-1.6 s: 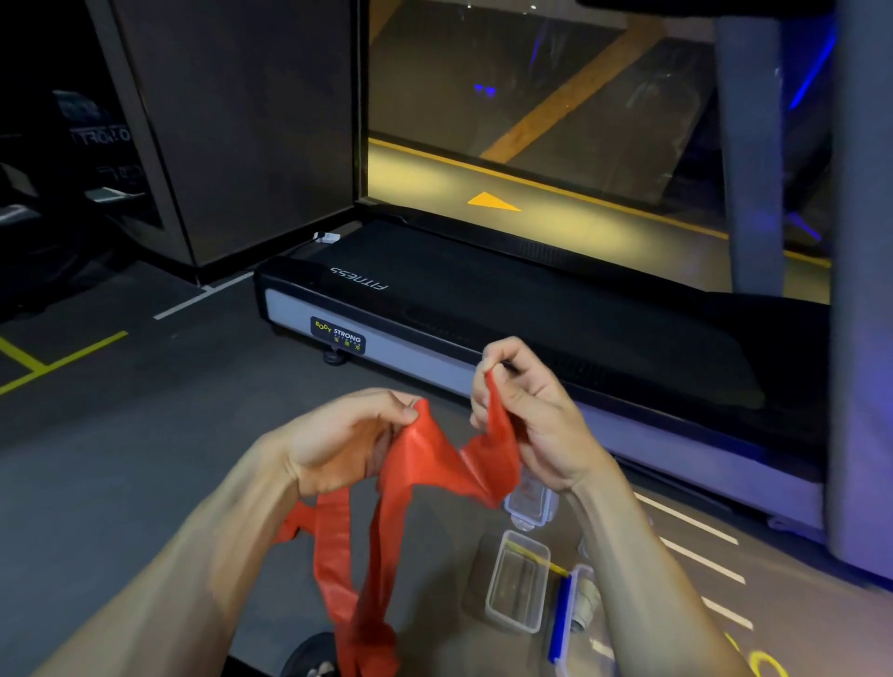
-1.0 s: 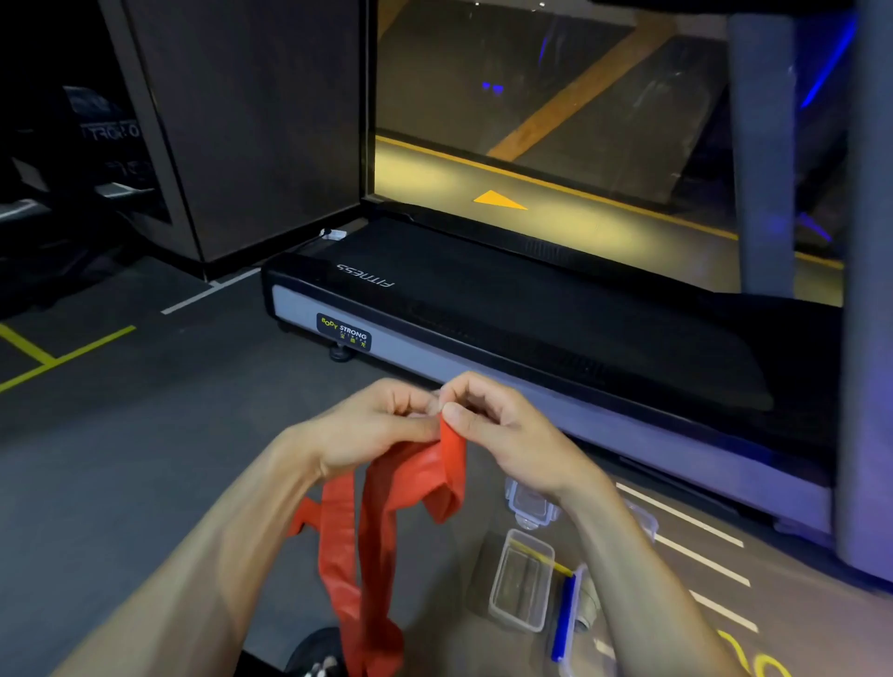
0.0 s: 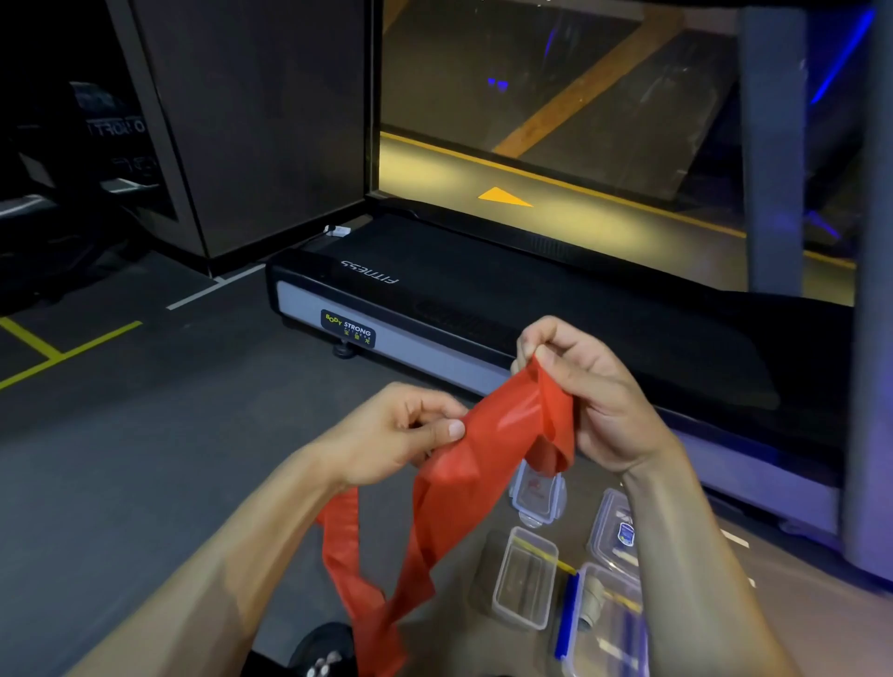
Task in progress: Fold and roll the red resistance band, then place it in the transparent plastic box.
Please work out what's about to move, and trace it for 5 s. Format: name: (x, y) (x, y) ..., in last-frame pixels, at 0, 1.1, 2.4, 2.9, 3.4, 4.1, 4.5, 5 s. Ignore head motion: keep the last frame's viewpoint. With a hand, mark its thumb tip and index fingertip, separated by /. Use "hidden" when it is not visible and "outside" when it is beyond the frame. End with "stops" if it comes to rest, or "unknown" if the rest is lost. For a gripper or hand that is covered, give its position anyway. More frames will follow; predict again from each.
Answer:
red resistance band: (467, 468) (505, 472) (525, 463) (525, 459) (494, 447) (496, 446) (462, 423) (441, 468)
left hand: (465, 425)/(477, 434) (497, 437)/(466, 479) (518, 490)/(509, 466) (519, 472)/(510, 466) (477, 445)/(453, 450) (477, 449)/(466, 446) (442, 404)/(468, 412) (443, 387)/(420, 397)
right hand: (532, 352)/(524, 359) (573, 316)/(569, 319) (593, 301)/(589, 306) (587, 298)/(580, 305) (611, 317)/(609, 322) (613, 325)/(607, 329) (580, 351)/(575, 358) (582, 318)/(578, 326)

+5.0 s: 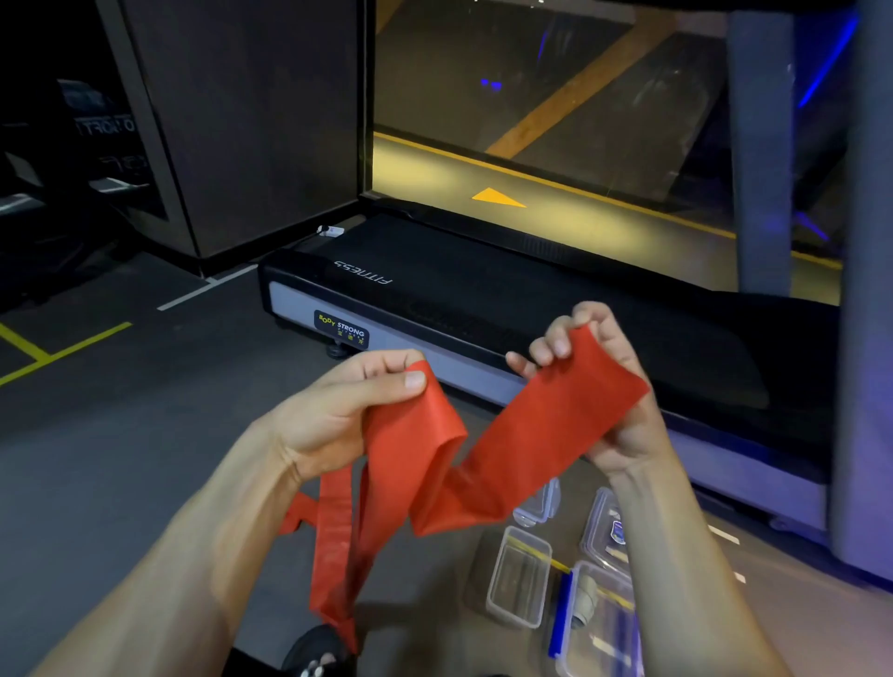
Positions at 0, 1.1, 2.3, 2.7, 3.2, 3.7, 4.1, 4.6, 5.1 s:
red resistance band: (433, 468) (439, 526) (431, 515) (421, 445) (403, 494) (383, 457) (385, 487) (384, 498) (440, 454)
left hand: (434, 388)/(412, 398) (368, 528)/(357, 520) (460, 510)/(451, 509) (445, 402)/(456, 420) (397, 480)/(383, 490) (380, 429)/(401, 440) (407, 418)/(402, 435) (425, 429)/(409, 439) (430, 457)/(444, 454)
right hand: (572, 319)/(569, 326) (566, 322)/(563, 323) (530, 320)/(530, 319) (486, 342)/(484, 348) (553, 325)/(545, 329) (522, 339)/(517, 344) (457, 377)/(452, 379) (420, 410)/(422, 416) (501, 329)/(501, 337)

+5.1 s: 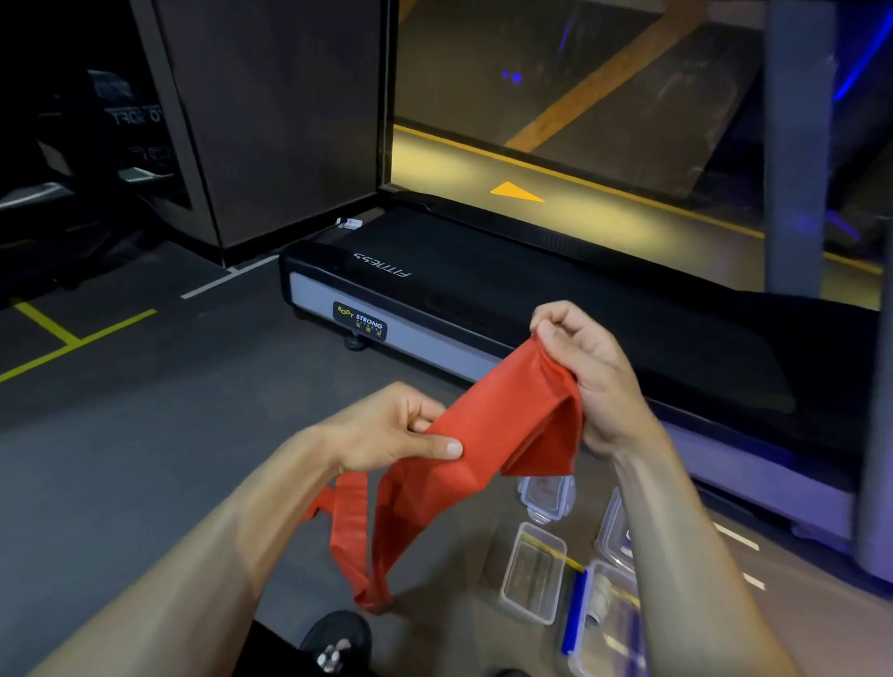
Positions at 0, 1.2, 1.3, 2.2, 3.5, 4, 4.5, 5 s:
red resistance band: (467, 447) (415, 464) (421, 470) (418, 487) (513, 430) (506, 419) stops
left hand: (456, 450)/(469, 448) (459, 391)/(444, 415) (459, 404)/(447, 423) (467, 418)/(474, 438) (469, 481)/(475, 478) (459, 456)/(464, 454) (464, 448)/(463, 451) (453, 444)/(465, 454)
right hand: (534, 323)/(534, 331) (514, 364)/(510, 372) (519, 358)/(514, 368) (461, 394)/(459, 402) (571, 301)/(568, 308) (601, 304)/(601, 310) (607, 305)/(605, 311) (603, 319)/(601, 328)

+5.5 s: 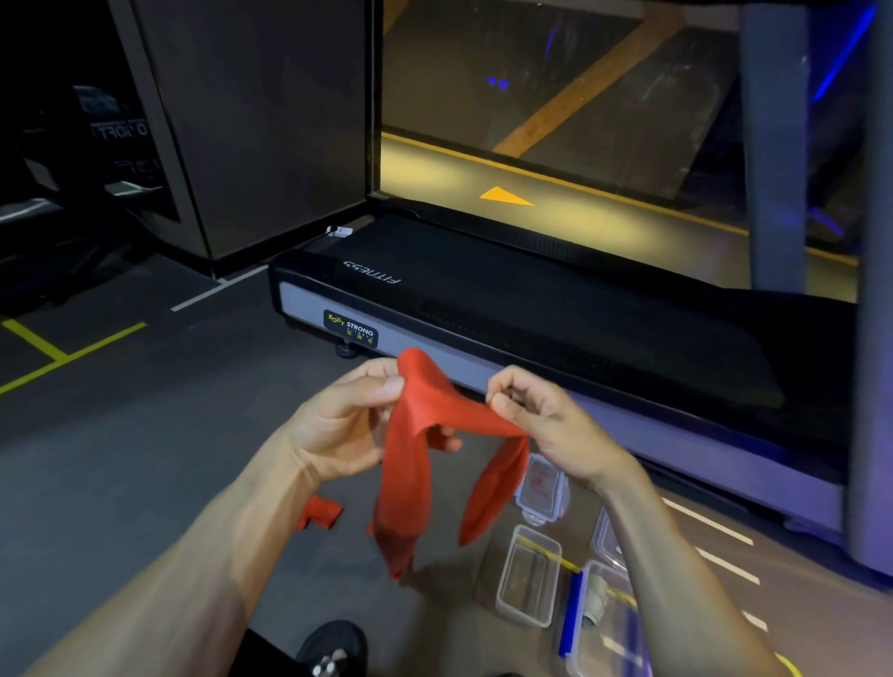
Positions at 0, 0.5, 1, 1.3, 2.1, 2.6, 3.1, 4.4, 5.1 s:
red resistance band: (426, 426) (447, 480) (426, 503) (445, 487) (475, 449) (458, 427) (428, 474) (481, 442) (489, 414)
left hand: (418, 397)/(443, 409) (455, 442)/(456, 454) (451, 443)/(458, 455) (461, 453)/(465, 464) (447, 416)/(440, 427) (437, 406)/(418, 413) (442, 390)/(429, 401) (457, 450)/(448, 452) (441, 414)/(424, 418)
right hand: (488, 399)/(489, 407) (506, 357)/(498, 360) (452, 406)/(449, 414) (472, 389)/(473, 399) (526, 356)/(525, 367) (508, 378)/(506, 385) (486, 369)/(481, 378) (550, 319)/(548, 325) (544, 350)/(543, 357)

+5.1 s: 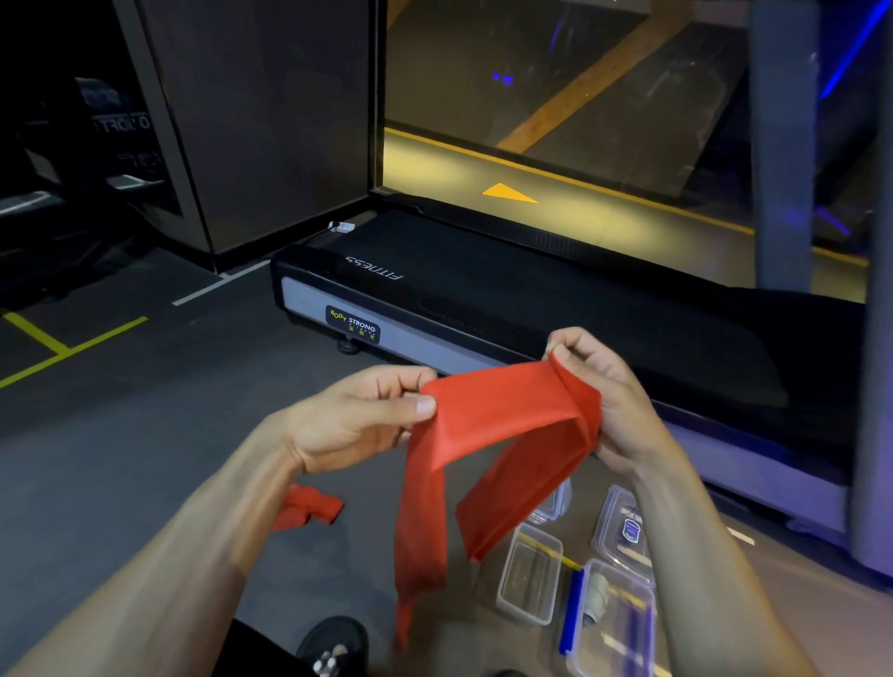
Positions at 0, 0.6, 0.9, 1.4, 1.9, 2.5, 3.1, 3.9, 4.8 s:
red resistance band: (495, 412) (440, 468) (423, 485) (450, 483) (495, 445) (480, 441) (445, 482) (480, 460) (485, 441)
left hand: (447, 412)/(429, 415) (465, 406)/(470, 417) (463, 422)/(459, 426) (463, 443)/(462, 450) (467, 454)/(460, 454) (453, 437)/(455, 440) (465, 431)/(468, 435) (462, 448)/(456, 463) (460, 429)/(459, 441)
right hand: (551, 348)/(549, 355) (499, 371)/(500, 378) (457, 387)/(452, 397) (484, 370)/(486, 380) (551, 334)/(549, 343) (536, 362)/(540, 373) (498, 385)/(493, 391) (510, 353)/(507, 364) (533, 348)/(533, 359)

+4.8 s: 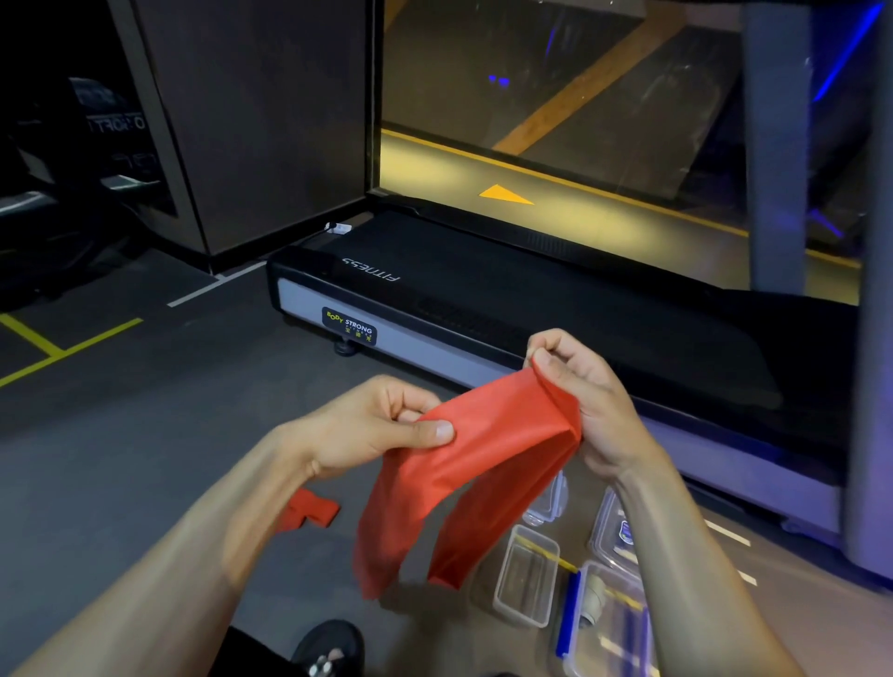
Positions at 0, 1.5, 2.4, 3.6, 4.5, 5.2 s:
red resistance band: (481, 444) (424, 480) (467, 469) (465, 471) (453, 496) (477, 468)
left hand: (456, 433)/(455, 444) (451, 433)/(442, 447) (443, 441)/(427, 450) (446, 426)/(452, 429) (442, 468)/(452, 466) (434, 511)/(480, 446)
right hand: (529, 351)/(530, 361) (438, 402)/(441, 415) (502, 361)/(503, 370) (506, 353)/(505, 361) (487, 359)/(484, 365) (513, 335)/(511, 340)

